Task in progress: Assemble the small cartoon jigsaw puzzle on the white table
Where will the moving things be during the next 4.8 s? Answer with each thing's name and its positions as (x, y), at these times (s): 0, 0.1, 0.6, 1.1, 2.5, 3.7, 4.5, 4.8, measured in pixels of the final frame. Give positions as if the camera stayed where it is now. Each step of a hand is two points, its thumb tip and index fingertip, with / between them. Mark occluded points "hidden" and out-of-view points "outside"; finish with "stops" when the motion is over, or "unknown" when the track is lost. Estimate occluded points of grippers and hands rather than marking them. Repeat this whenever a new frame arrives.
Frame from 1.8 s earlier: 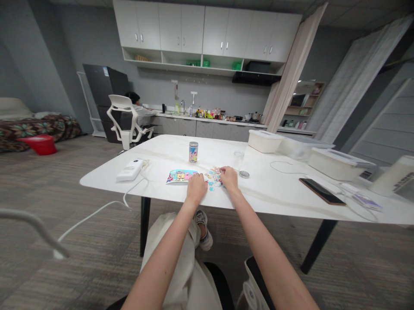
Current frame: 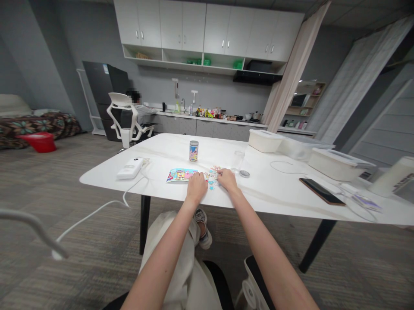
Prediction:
right hand: (221, 175)/(216, 174) (221, 174)/(217, 172) (216, 177)/(210, 175) (222, 176)/(218, 174) (221, 176)/(216, 174) (214, 176)/(209, 175) stops

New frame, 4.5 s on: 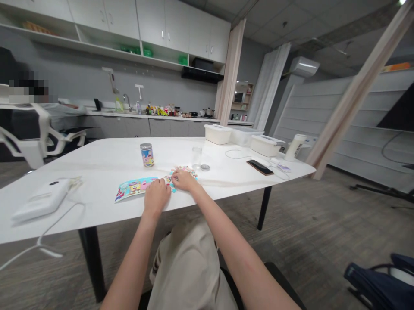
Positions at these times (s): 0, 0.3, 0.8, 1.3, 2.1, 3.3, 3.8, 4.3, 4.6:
left hand: (166, 186)/(164, 185) (166, 185)/(164, 186) (168, 186)/(165, 186) (168, 185)/(165, 186) (168, 188)/(167, 186) (168, 187)/(167, 187) (169, 187)/(169, 185) (171, 186)/(173, 184) (171, 187)/(173, 183)

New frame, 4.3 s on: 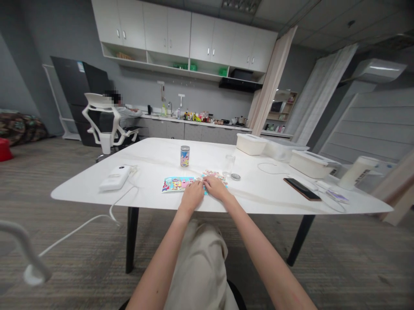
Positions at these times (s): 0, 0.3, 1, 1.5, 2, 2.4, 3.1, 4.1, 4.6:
right hand: (205, 182)/(202, 182) (205, 183)/(202, 182) (207, 183)/(202, 182) (207, 184)/(201, 184) (208, 183)/(203, 180) (207, 182)/(201, 182) (207, 183)/(202, 182) (207, 182)/(202, 180) (216, 179)/(216, 178)

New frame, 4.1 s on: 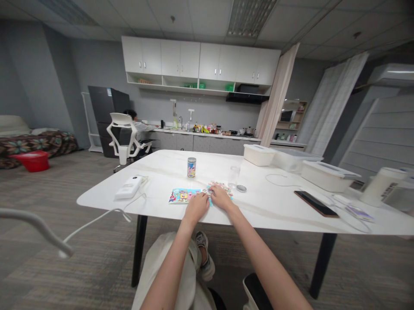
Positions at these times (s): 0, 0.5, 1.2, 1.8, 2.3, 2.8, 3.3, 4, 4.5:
right hand: (213, 194)/(208, 191) (221, 191)/(222, 189) (223, 192)/(220, 190) (223, 188)/(220, 190) (214, 192)/(211, 192) (219, 190)/(213, 187) (221, 189)/(220, 188) (215, 192)/(210, 188) (216, 191)/(211, 186)

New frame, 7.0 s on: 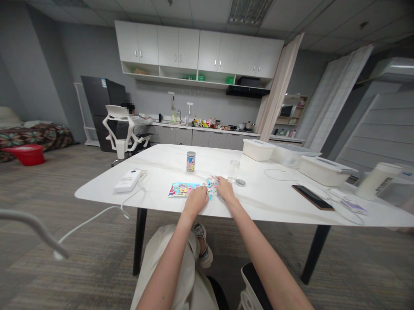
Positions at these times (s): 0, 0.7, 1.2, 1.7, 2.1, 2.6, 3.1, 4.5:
cartoon reference picture sheet: (184, 189) (185, 189) (185, 189) (185, 190) (182, 187) (175, 187) stops
left hand: (205, 194)/(207, 194) (205, 194)/(206, 194) (205, 194)/(206, 194) (206, 194)/(207, 194) (204, 192)/(205, 188) (204, 190)/(200, 188) (208, 193)/(208, 195) (207, 194)/(208, 195)

